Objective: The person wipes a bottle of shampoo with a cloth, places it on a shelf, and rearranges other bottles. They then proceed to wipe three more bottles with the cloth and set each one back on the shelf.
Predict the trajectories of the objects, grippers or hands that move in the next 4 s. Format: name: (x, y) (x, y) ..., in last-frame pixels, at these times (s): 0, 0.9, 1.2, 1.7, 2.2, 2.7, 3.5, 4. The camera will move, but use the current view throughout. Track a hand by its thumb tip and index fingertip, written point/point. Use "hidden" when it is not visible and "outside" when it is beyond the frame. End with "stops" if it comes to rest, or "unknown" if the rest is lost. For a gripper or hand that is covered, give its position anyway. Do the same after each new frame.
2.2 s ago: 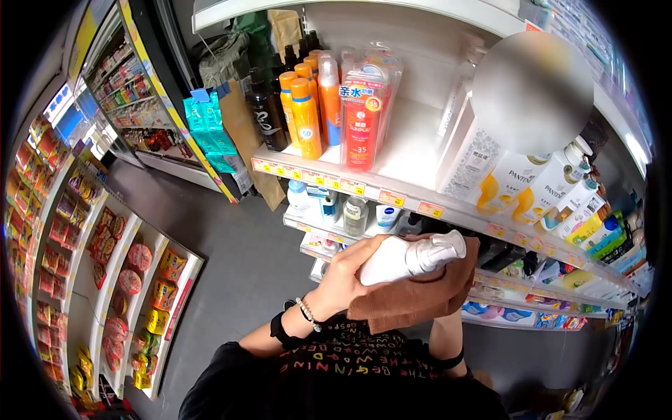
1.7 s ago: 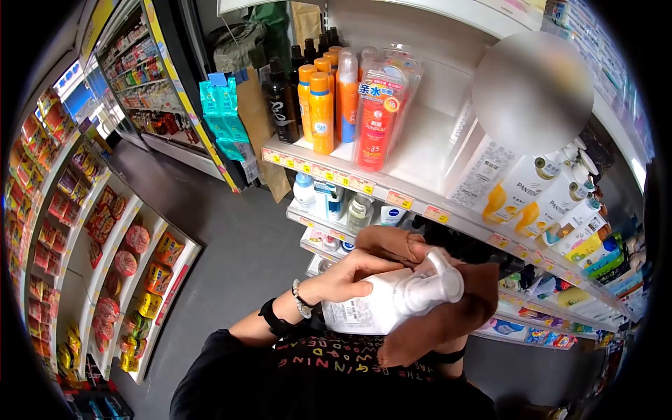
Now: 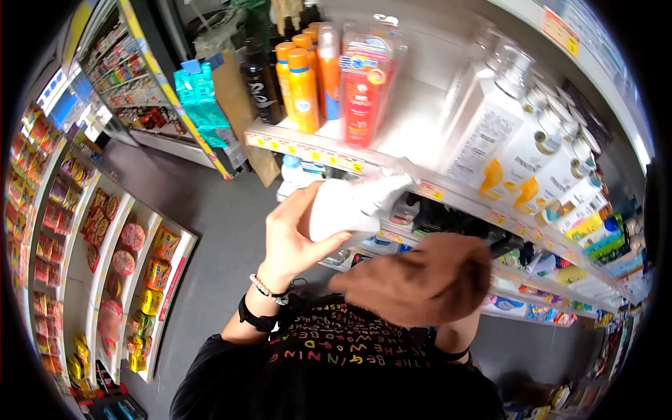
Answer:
brown cloth: (422, 281) (97, 284) (79, 259) (66, 261) (89, 256) (125, 224) (448, 266) (491, 291)
white square pump bottle: (349, 207) (154, 318) (123, 282) (108, 274) (114, 260) (141, 230) (316, 131) (445, 81)
left hand: (347, 229)/(322, 182) (163, 281)/(147, 266) (130, 278)/(114, 264) (112, 281)/(101, 273) (120, 267)/(105, 261) (140, 243)/(130, 225) (262, 142)/(293, 112) (444, 76)/(407, 39)
right hand: (409, 268)/(411, 255) (101, 315)/(107, 310) (91, 295)/(95, 291) (75, 293)/(77, 288) (84, 279)/(85, 271) (115, 242)/(116, 229) (405, 293)/(418, 275) (457, 298)/(460, 299)

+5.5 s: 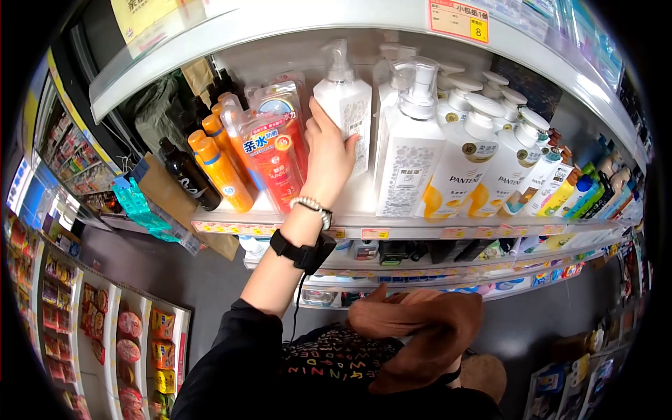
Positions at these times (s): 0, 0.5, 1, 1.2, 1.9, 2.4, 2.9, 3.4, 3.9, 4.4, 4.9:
brown cloth: (428, 334) (424, 333) (422, 330) (419, 328) (414, 326) (411, 327) (422, 320) (443, 318) (441, 316) (437, 313) (448, 313)
white square pump bottle: (345, 118) (365, 114) (361, 107) (362, 105) (379, 113) (384, 105) (384, 96) stops
left hand: (353, 135)/(313, 95) (366, 123)/(340, 98) (359, 120)/(333, 103) (363, 119)/(341, 101) (370, 109)/(365, 103) (373, 108)/(374, 104) (364, 72)/(363, 73) (367, 67)/(374, 81) (372, 77)/(373, 81) (373, 80)/(370, 76) (361, 89)/(359, 83)
right hand: (393, 333)/(387, 335) (388, 363)/(388, 322) (383, 362)/(381, 316) (387, 342)/(391, 311) (393, 326)/(398, 302) (392, 323)/(396, 301) (405, 317)/(407, 296) (415, 307)/(416, 289) (415, 304)/(414, 287) (414, 301)/(412, 286) (430, 296)/(429, 281)

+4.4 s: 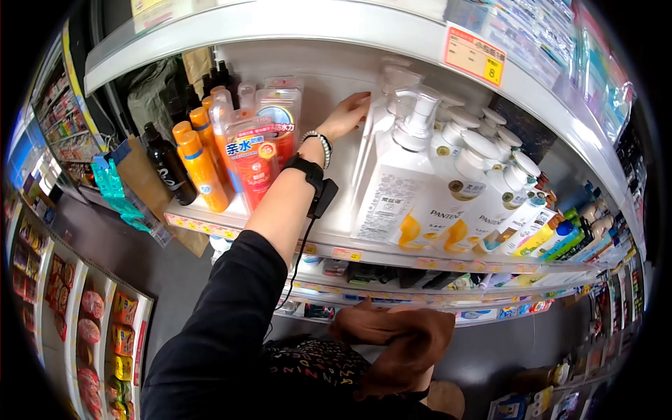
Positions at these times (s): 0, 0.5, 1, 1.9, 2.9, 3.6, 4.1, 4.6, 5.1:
white square pump bottle: hidden hidden hidden hidden (358, 112) (340, 95) (344, 109) (341, 132) (317, 190)
left hand: (370, 99)/(368, 94) (357, 106)/(355, 99) (375, 119)/(372, 105) (368, 115)/(365, 103) (367, 117)/(347, 92) (354, 99)/(315, 80) (361, 111)/(318, 92) (358, 127)/(313, 112) (329, 194)/(295, 161)
right hand: (379, 328)/(378, 312) (396, 325)/(396, 310) (394, 326)/(392, 312) (392, 312)/(389, 306) (378, 321)/(375, 310) (377, 331)/(372, 316) (378, 337)/(372, 319) (373, 337)/(366, 316) (362, 350)/(354, 322)

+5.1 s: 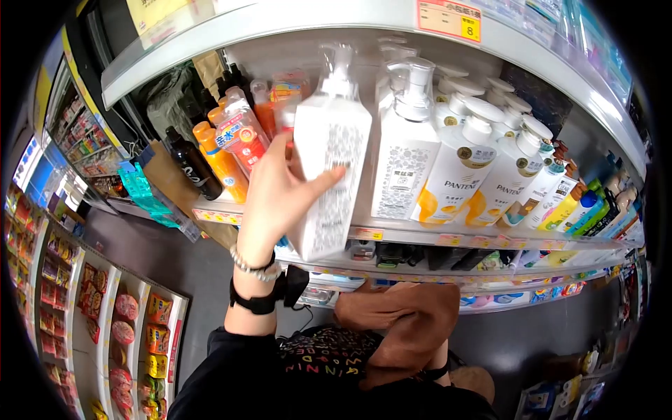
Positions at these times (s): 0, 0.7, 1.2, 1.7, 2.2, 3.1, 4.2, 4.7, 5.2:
brown cloth: (406, 322) (281, 320) (262, 329) (246, 321) (279, 298) (256, 248) (230, 233) (234, 298) (273, 309)
white square pump bottle: (328, 168) (259, 297) (238, 336) (232, 326) (236, 321) (211, 318) (222, 305) (185, 294) (165, 327)
left hand: (339, 171)/(306, 144) (264, 331)/(230, 287) (239, 355)/(228, 305) (245, 355)/(222, 302) (235, 349)/(230, 298) (218, 344)/(213, 312) (233, 335)/(214, 308) (198, 332)/(201, 296) (171, 312)/(188, 305)
right hand: (379, 325)/(371, 296) (249, 272)/(256, 255) (229, 276)/(241, 270) (205, 278)/(218, 266) (239, 267)/(240, 261) (211, 218)/(199, 202) (221, 238)/(211, 216) (208, 303)/(199, 271) (237, 307)/(225, 295)

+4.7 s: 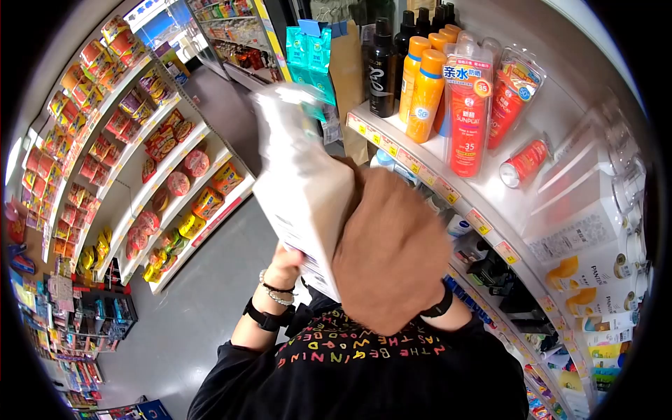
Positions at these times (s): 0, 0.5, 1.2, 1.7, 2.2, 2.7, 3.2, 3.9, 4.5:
brown cloth: (388, 250) (400, 274) (431, 300) (425, 291) (458, 311) (522, 351) (458, 312) (472, 351) (480, 367)
white square pump bottle: (304, 199) (282, 243) (388, 189) (368, 224) (461, 215) (458, 284) (443, 232) (518, 324) (521, 340)
left hand: (299, 253)/(317, 210) (305, 229)/(325, 227) (405, 238)/(366, 180) (386, 296)/(369, 188) (440, 289)/(433, 175) (449, 320)/(475, 259) (423, 276)/(446, 224) (557, 175)/(547, 165) (529, 147)/(526, 142)
right hand: (350, 236)/(361, 193) (366, 251)/(359, 230) (431, 261)/(438, 222) (404, 250)/(420, 201) (449, 278)/(459, 243) (524, 309)/(545, 268) (454, 282)/(459, 270) (498, 307)/(514, 288) (471, 329)/(488, 320)

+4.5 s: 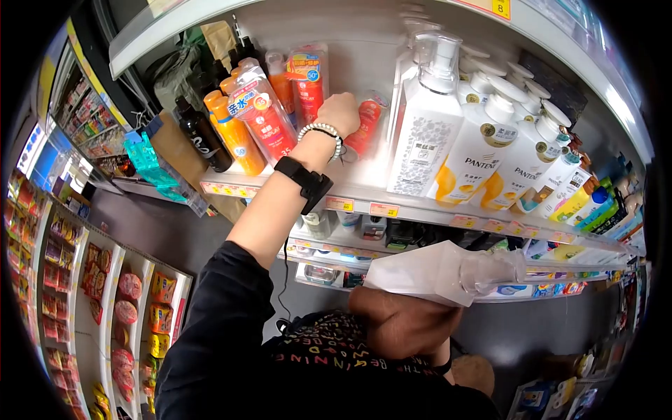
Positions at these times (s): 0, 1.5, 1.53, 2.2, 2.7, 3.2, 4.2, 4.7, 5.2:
brown cloth: (404, 320) (396, 312) (396, 313) (396, 320) (396, 319) (404, 314) (442, 302) (447, 308) (430, 306)
white square pump bottle: (430, 273) (417, 263) (416, 263) (414, 270) (417, 270) (419, 259) (358, 96) (364, 98) (364, 74)
red sunscreen pack with round blue label: (363, 126) (331, 107) (331, 107) (327, 100) (310, 102) (304, 94) stops
left hand: (350, 113)/(348, 110) (353, 154)/(349, 134) (362, 158)/(361, 140) (338, 148)/(346, 130) (328, 156)/(328, 146) (380, 261)/(395, 196) (376, 119)/(337, 80) (383, 99)/(347, 90) (376, 90)/(337, 64)
right hand: (369, 294)/(376, 278) (378, 282)/(383, 284) (378, 282)/(382, 285) (375, 288)/(377, 275) (373, 294)/(375, 273) (393, 284)/(396, 248) (440, 284)/(452, 267) (446, 294)/(458, 276) (444, 285)/(443, 277)

